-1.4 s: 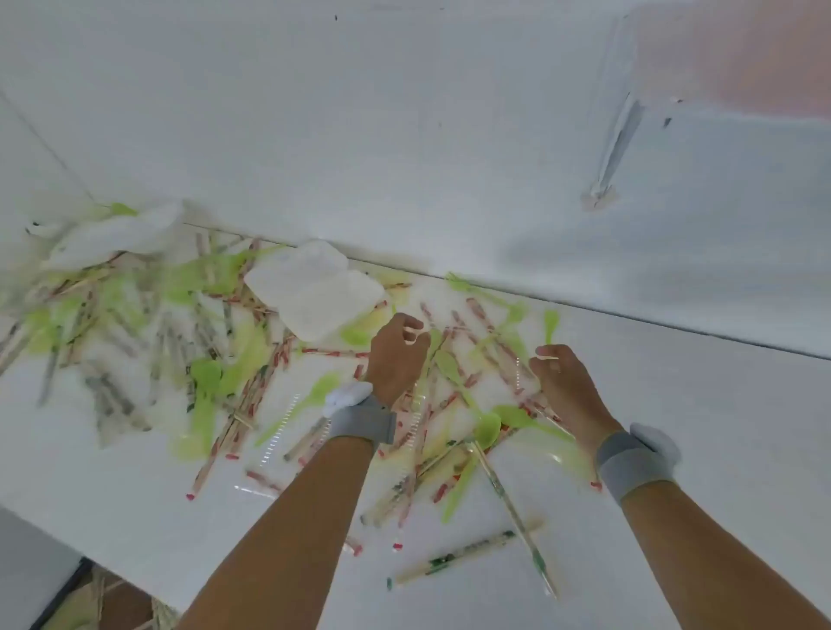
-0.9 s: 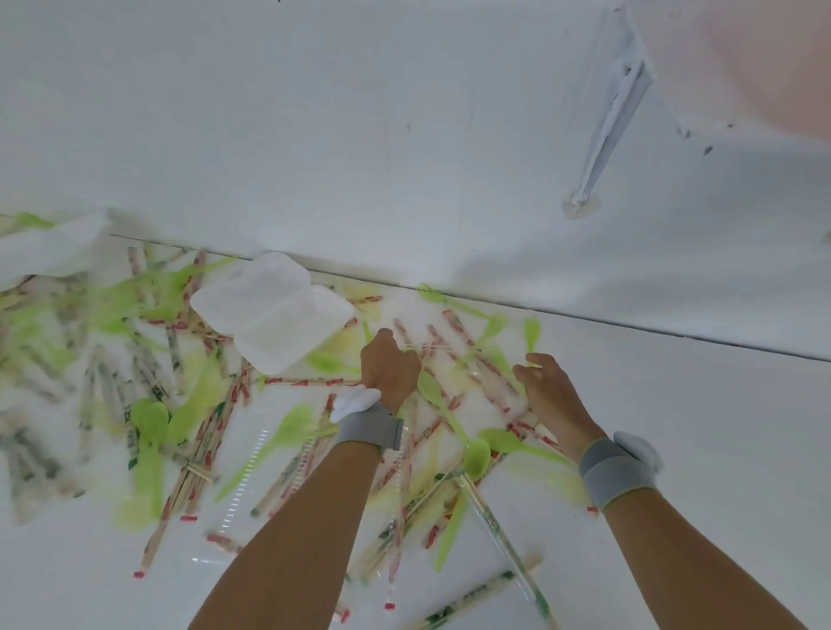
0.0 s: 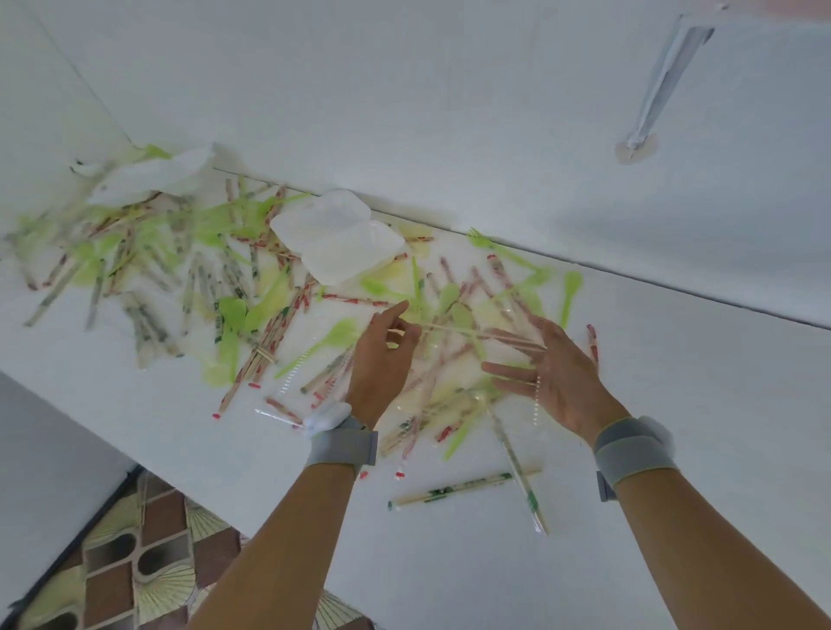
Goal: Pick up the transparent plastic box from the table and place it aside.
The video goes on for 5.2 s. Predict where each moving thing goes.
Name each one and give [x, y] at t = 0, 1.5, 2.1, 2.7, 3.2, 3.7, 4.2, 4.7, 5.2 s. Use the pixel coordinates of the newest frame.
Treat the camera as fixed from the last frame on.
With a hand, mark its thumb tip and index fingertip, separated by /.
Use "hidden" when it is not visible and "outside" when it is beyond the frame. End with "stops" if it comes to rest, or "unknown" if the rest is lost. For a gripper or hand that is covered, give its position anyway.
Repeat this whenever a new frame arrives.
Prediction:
transparent plastic clamshell box: [474, 344] [462, 388] [453, 391] [486, 380] [481, 359] [490, 371] [489, 394] [477, 389] [467, 381]
transparent plastic clamshell box: [318, 377] [334, 389] [358, 385] [348, 333] [409, 327] [451, 351] [425, 436] [428, 412] [436, 369]
left hand: [413, 323]/[409, 303] [310, 363]/[274, 344] [313, 389]/[280, 411] [268, 327]/[259, 329] [339, 306]/[331, 303] [367, 317]/[393, 317] [393, 348]/[374, 340] [362, 369]/[353, 370] [462, 379]/[514, 366]
right hand: [539, 320]/[523, 316] [522, 364]/[508, 369] [491, 362]/[487, 362] [529, 359]/[523, 357] [542, 335]/[516, 345] [559, 343]/[523, 358] [548, 360]/[523, 375] [543, 355]/[517, 370] [540, 354]/[506, 366]

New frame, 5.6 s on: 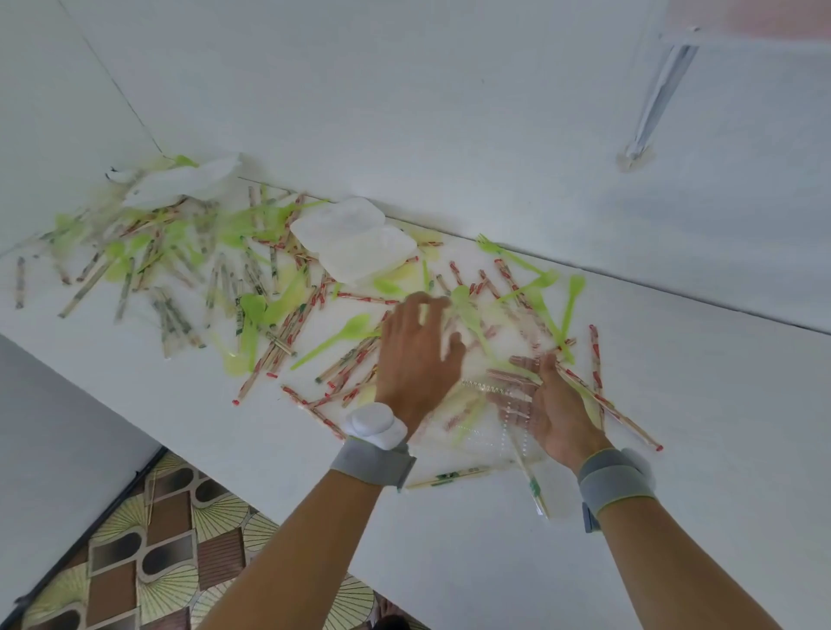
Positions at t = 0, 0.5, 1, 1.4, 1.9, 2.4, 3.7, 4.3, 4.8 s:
transparent plastic clamshell box: [480, 377] [447, 368] [330, 347] [242, 318] [267, 295] [261, 294] [232, 288] [223, 283] [263, 262]
transparent plastic clamshell box: [461, 377] [445, 368] hidden hidden hidden hidden hidden hidden hidden
transparent plastic clamshell box: hidden hidden [200, 288] [200, 288] [200, 288] [189, 270] [222, 280] [233, 286] hidden
left hand: [457, 334]/[445, 304] [400, 329]/[379, 345] [280, 320]/[267, 349] [174, 302]/[170, 315] [167, 282]/[166, 263] [134, 257]/[139, 237] [168, 283]/[178, 264] [186, 277]/[186, 261] [203, 250]/[212, 225]
right hand: [551, 355]/[512, 362] [523, 339]/[480, 354] [362, 327]/[358, 337] [282, 296]/[277, 310] [297, 278]/[293, 290] [292, 276]/[288, 288] [272, 265]/[255, 281] [257, 268]/[252, 280] [289, 249]/[284, 255]

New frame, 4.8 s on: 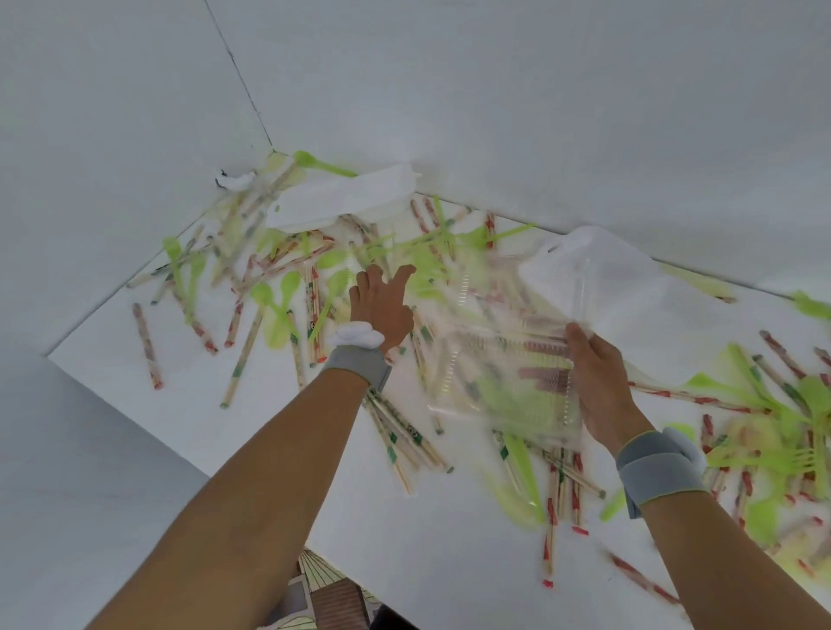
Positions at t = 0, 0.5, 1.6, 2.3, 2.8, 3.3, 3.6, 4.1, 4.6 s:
transparent plastic clamshell box: [513, 338] [533, 330] [466, 349] [460, 353] [466, 340] [393, 312] [319, 304] [291, 306] [306, 307]
transparent plastic clamshell box: [396, 260] [409, 254] [414, 330] [426, 343] [456, 340] hidden hidden hidden hidden
left hand: [399, 306]/[406, 269] [368, 314]/[386, 306] [478, 323]/[477, 291] [481, 350]/[505, 342] [438, 313]/[444, 306] [328, 286]/[332, 323] [254, 271]/[260, 313] [168, 282]/[151, 287] [145, 279]/[143, 285]
right hand: [569, 326]/[545, 328] [590, 324]/[566, 331] [518, 319]/[508, 327] [540, 334]/[492, 343] [513, 329]/[483, 338] [437, 301]/[419, 306] [360, 285]/[351, 300] [328, 289]/[314, 304] [338, 288]/[333, 308]

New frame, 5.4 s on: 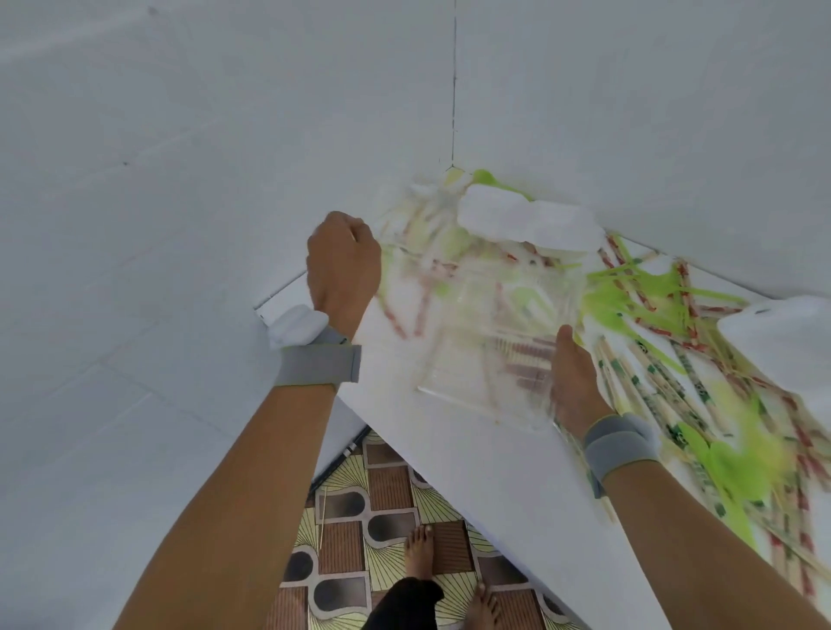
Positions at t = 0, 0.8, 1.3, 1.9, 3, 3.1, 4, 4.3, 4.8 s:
transparent plastic clamshell box: [500, 338] [505, 333] [509, 288] [541, 260] [546, 266] [536, 251] [530, 243] [536, 248] [529, 254]
transparent plastic clamshell box: [435, 266] [501, 330] hidden hidden hidden hidden hidden hidden hidden
transparent plastic clamshell box: [439, 220] [439, 220] [439, 220] [448, 205] [466, 222] [460, 218] [463, 239] [465, 241] [457, 207]
left hand: [349, 221]/[358, 237] [447, 302]/[429, 303] [438, 247]/[431, 256] [460, 220]/[455, 221] [454, 240]/[450, 252] [450, 216]/[446, 225] [460, 179]/[449, 183] [452, 182]/[441, 189] [419, 102]/[412, 111]
right hand: [564, 325]/[537, 341] [584, 314]/[527, 334] [561, 287]/[542, 295] [586, 267]/[569, 270] [597, 267]/[576, 273] [585, 253]/[565, 259] [575, 240]/[558, 245] [582, 245]/[566, 250] [576, 248]/[561, 258]

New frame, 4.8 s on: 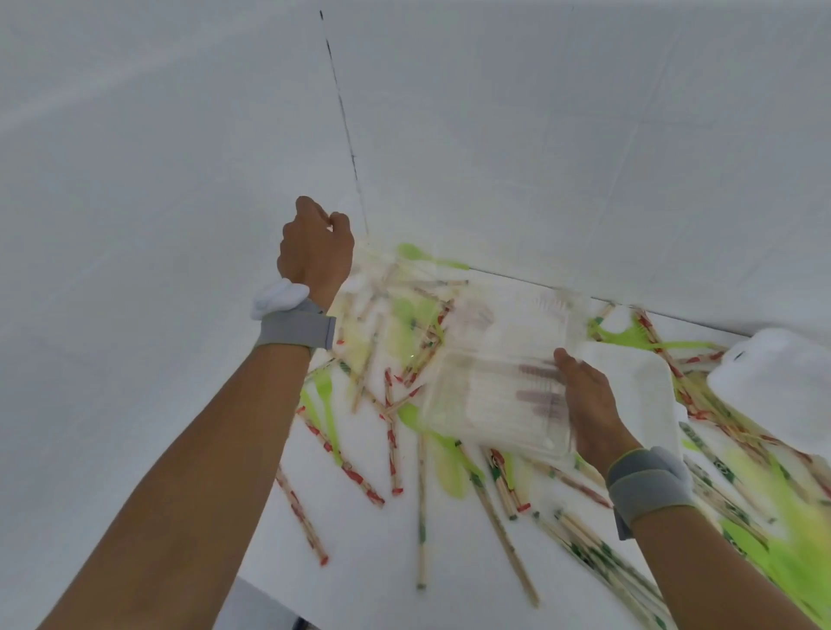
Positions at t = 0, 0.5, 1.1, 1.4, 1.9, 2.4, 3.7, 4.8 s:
transparent plastic clamshell box: [504, 361] [479, 359] [479, 361] [479, 358] [483, 350] [551, 350] hidden outside
transparent plastic clamshell box: [396, 305] [470, 351] hidden hidden hidden hidden hidden hidden
left hand: [327, 212]/[320, 221] [406, 312]/[399, 328] [425, 323]/[408, 333] [435, 321]/[430, 347] [434, 319]/[434, 345] [506, 312]/[511, 323] unknown
right hand: [559, 349]/[541, 358] [554, 341]/[513, 355] [538, 337]/[508, 356] [537, 339]/[513, 352] [536, 337]/[514, 349] [630, 351]/[601, 358] unknown

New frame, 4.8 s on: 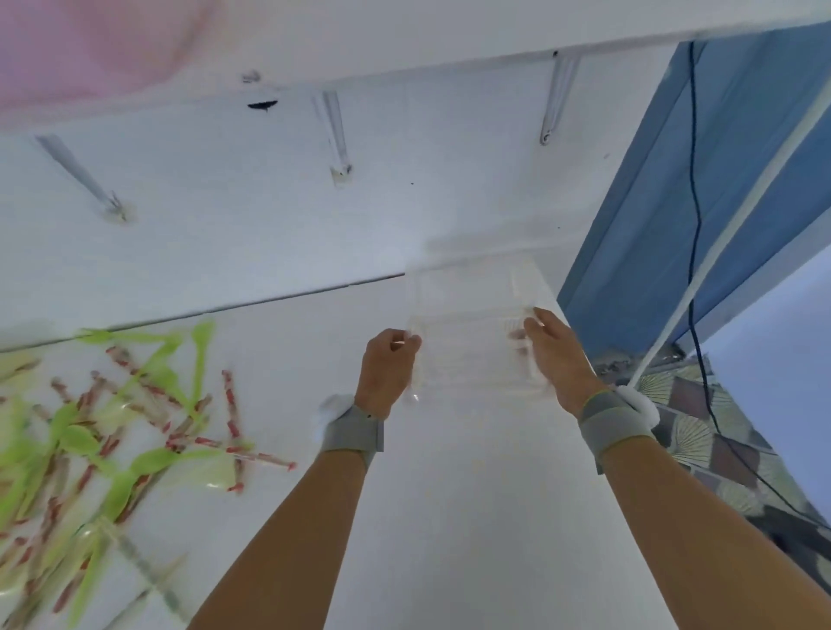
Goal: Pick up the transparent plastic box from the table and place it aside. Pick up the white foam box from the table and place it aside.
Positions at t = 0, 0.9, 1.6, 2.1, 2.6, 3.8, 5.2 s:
left hand: [414, 335]/[416, 343] [425, 333]/[416, 327] [429, 324]/[410, 319] [286, 376]/[289, 378] outside outside outside
right hand: [529, 319]/[526, 310] [535, 327]/[534, 308] [530, 314]/[533, 290] [376, 347]/[361, 350] outside outside outside

